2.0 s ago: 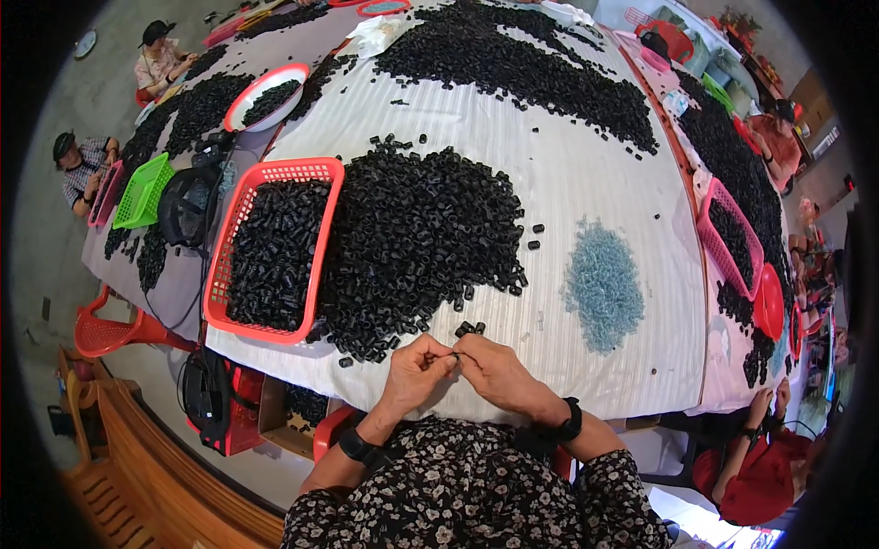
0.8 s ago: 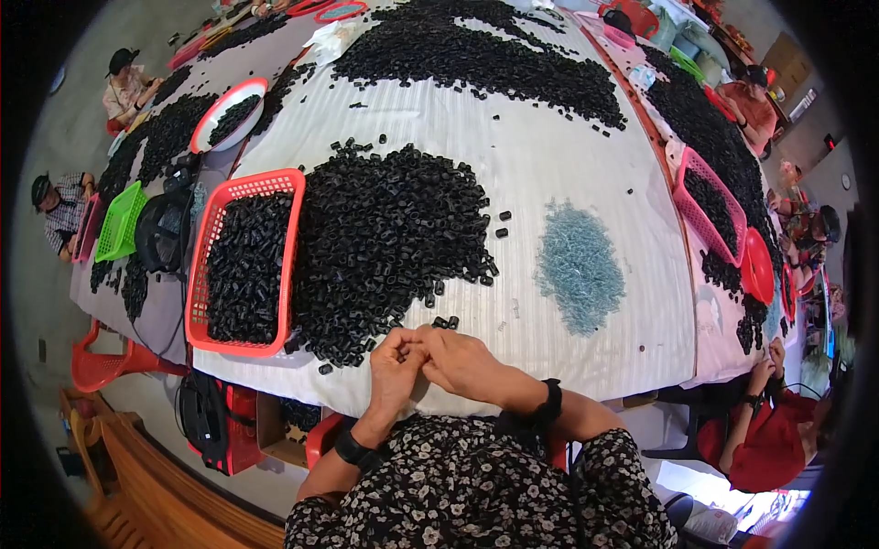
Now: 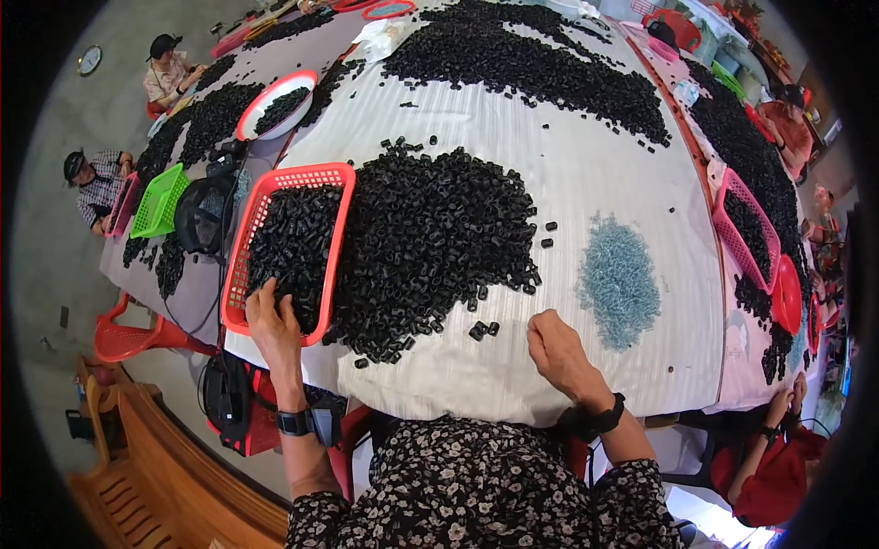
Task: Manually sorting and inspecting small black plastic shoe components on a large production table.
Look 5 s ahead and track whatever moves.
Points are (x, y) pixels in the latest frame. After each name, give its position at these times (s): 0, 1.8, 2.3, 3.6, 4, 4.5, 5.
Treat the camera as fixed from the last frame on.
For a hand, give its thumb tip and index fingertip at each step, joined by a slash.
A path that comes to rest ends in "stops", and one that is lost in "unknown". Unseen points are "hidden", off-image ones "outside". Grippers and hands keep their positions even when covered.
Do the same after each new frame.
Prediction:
small black plastic cap: hidden (432, 336) (455, 350) (456, 361) (462, 376) (471, 384) (443, 356)
left hand: (284, 298)/(273, 284) (433, 346)/(433, 327) (453, 360)/(455, 336) (455, 368)/(457, 358) (461, 379)/(463, 373) (470, 389)/(474, 380) (439, 357)/(444, 348)
right hand: (533, 335)/(535, 330) (531, 320)/(528, 309) (529, 319)/(522, 312) (465, 362)/(467, 359) (469, 379)/(474, 374) (477, 393)/(491, 390) (562, 322)/(566, 315)

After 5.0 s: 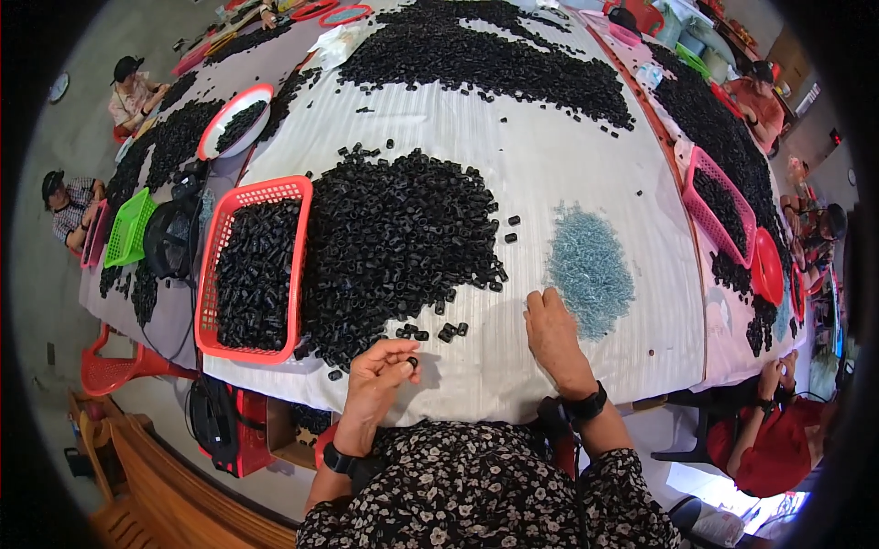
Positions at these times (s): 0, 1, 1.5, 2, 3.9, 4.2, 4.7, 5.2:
small black plastic cap: (412, 362) (392, 360) (398, 369) hidden (390, 372) (394, 356) (398, 348) hidden
left hand: (409, 364)/(412, 354) (391, 363)/(391, 357) (397, 373)/(397, 366) unknown
right hand: (533, 316)/(535, 308) (486, 321)/(490, 317) (466, 314)/(468, 311) (471, 315)/(460, 306) (471, 309)/(471, 303) (470, 311)/(468, 306) (469, 316)/(467, 309) (468, 319)/(466, 312)

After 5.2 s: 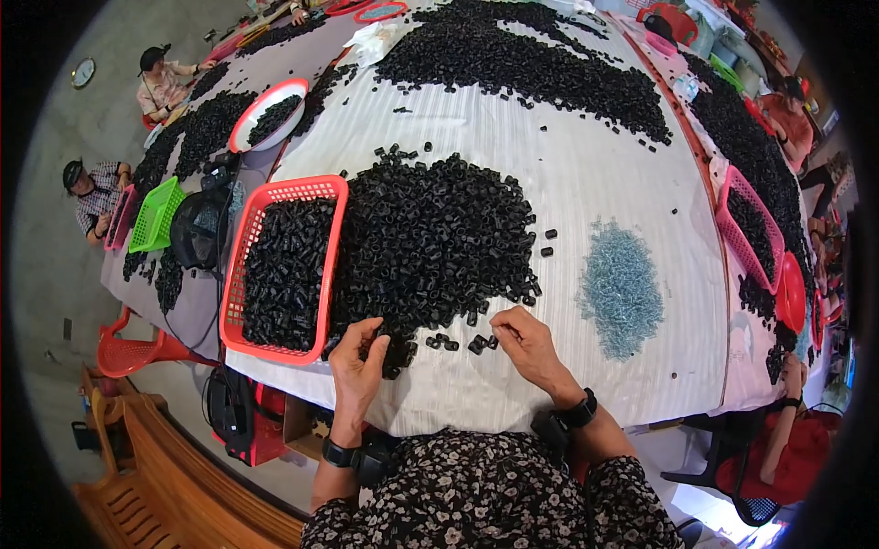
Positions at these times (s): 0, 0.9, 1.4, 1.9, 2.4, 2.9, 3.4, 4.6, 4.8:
small black plastic cap: hidden (421, 362) (438, 371) (435, 368) (445, 390) stops
left hand: (385, 339)/(380, 324) (419, 371)/(421, 355) (437, 380)/(439, 364) (433, 374)/(436, 363) (441, 392)/(448, 387) (443, 394)/(449, 391) (443, 394)/(450, 390) stops
right hand: (499, 331)/(497, 324) (493, 332)/(491, 326) (447, 368)/(446, 363) (483, 349)/(486, 348) (497, 328)/(496, 324) (468, 338)/(468, 336) (477, 331)/(468, 322) (483, 332)/(472, 323) (476, 334)/(466, 326)

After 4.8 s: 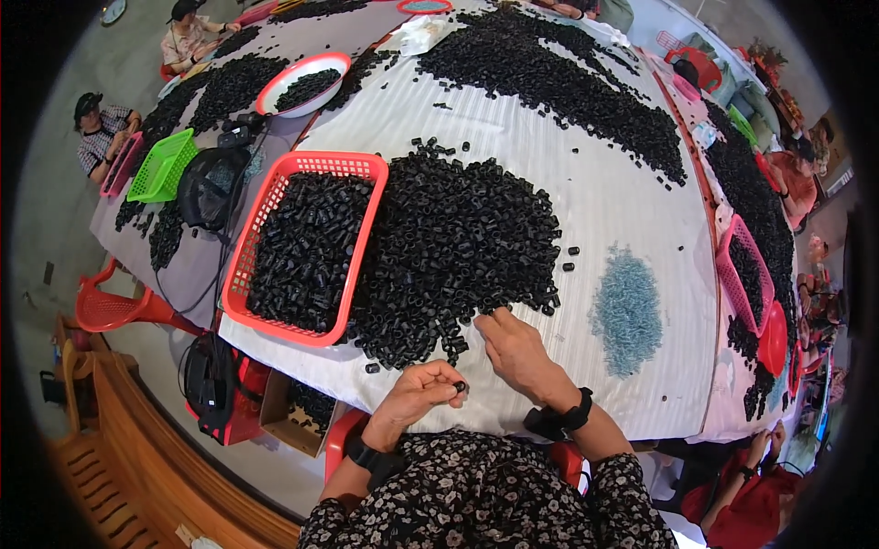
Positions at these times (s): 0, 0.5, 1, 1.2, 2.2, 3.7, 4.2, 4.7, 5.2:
small black plastic cap: (460, 387) (459, 387) (458, 387) (457, 390) (452, 407) (455, 401) (448, 371) (460, 361) (461, 358)
right hand: (492, 337)/(485, 327) (477, 336)/(468, 322) (467, 346)/(462, 339) (463, 342)/(459, 334) (465, 366)/(459, 355) (492, 321)/(495, 314) (495, 321)/(490, 312) (471, 360)/(460, 354) (488, 350)/(478, 344)

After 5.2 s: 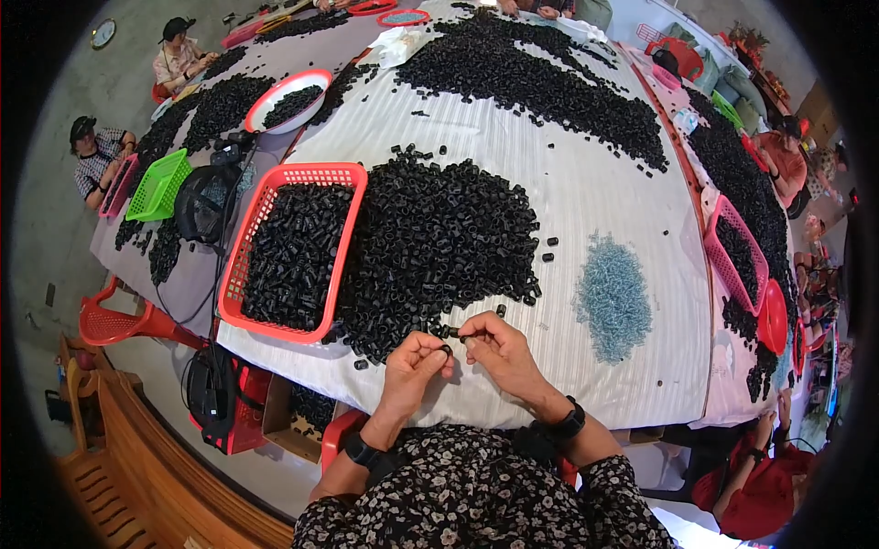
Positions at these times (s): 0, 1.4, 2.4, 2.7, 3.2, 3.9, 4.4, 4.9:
small black plastic cap: (445, 350) (455, 358) (453, 357) (366, 310) hidden hidden hidden hidden
small black plastic cap: hidden hidden hidden (435, 365) (435, 365) (435, 362) (431, 349) (430, 346)
left hand: (441, 353)/(442, 346) (455, 360)/(451, 358) (452, 357)/(452, 349) (371, 316)/(370, 297) (305, 288)/(288, 277) (436, 363)/(435, 353) (427, 352)/(427, 342) (430, 352)/(429, 342)
right hand: (470, 341)/(461, 336) (461, 371)/(460, 356) (457, 374)/(457, 350) (550, 331)/(554, 325) (544, 324)/(548, 322) (491, 331)/(489, 327) (445, 345)/(445, 340) (449, 346)/(450, 342)

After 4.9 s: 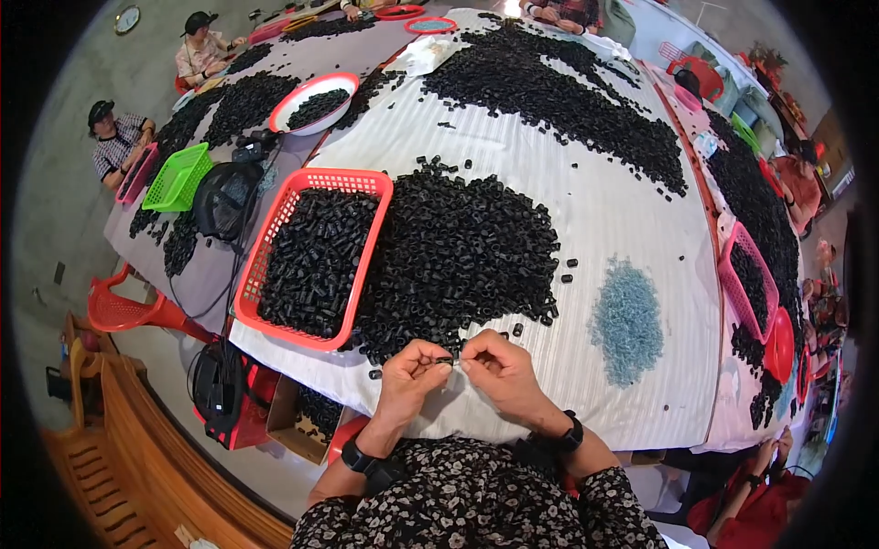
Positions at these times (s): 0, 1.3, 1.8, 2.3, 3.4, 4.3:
small black plastic cap: (446, 361) (455, 375) (456, 383) (469, 411) (462, 382) (465, 379)
left hand: (446, 367)/(446, 357) (454, 385)/(457, 367) (453, 389)/(456, 378) (466, 408)/(472, 404) (456, 381)/(463, 378) (457, 377)/(465, 374)
right hand: (467, 363)/(468, 358) (471, 369)/(471, 367) (469, 385)/(472, 382) (475, 411)/(485, 404) (500, 329)/(494, 323) (509, 323)/(508, 317)

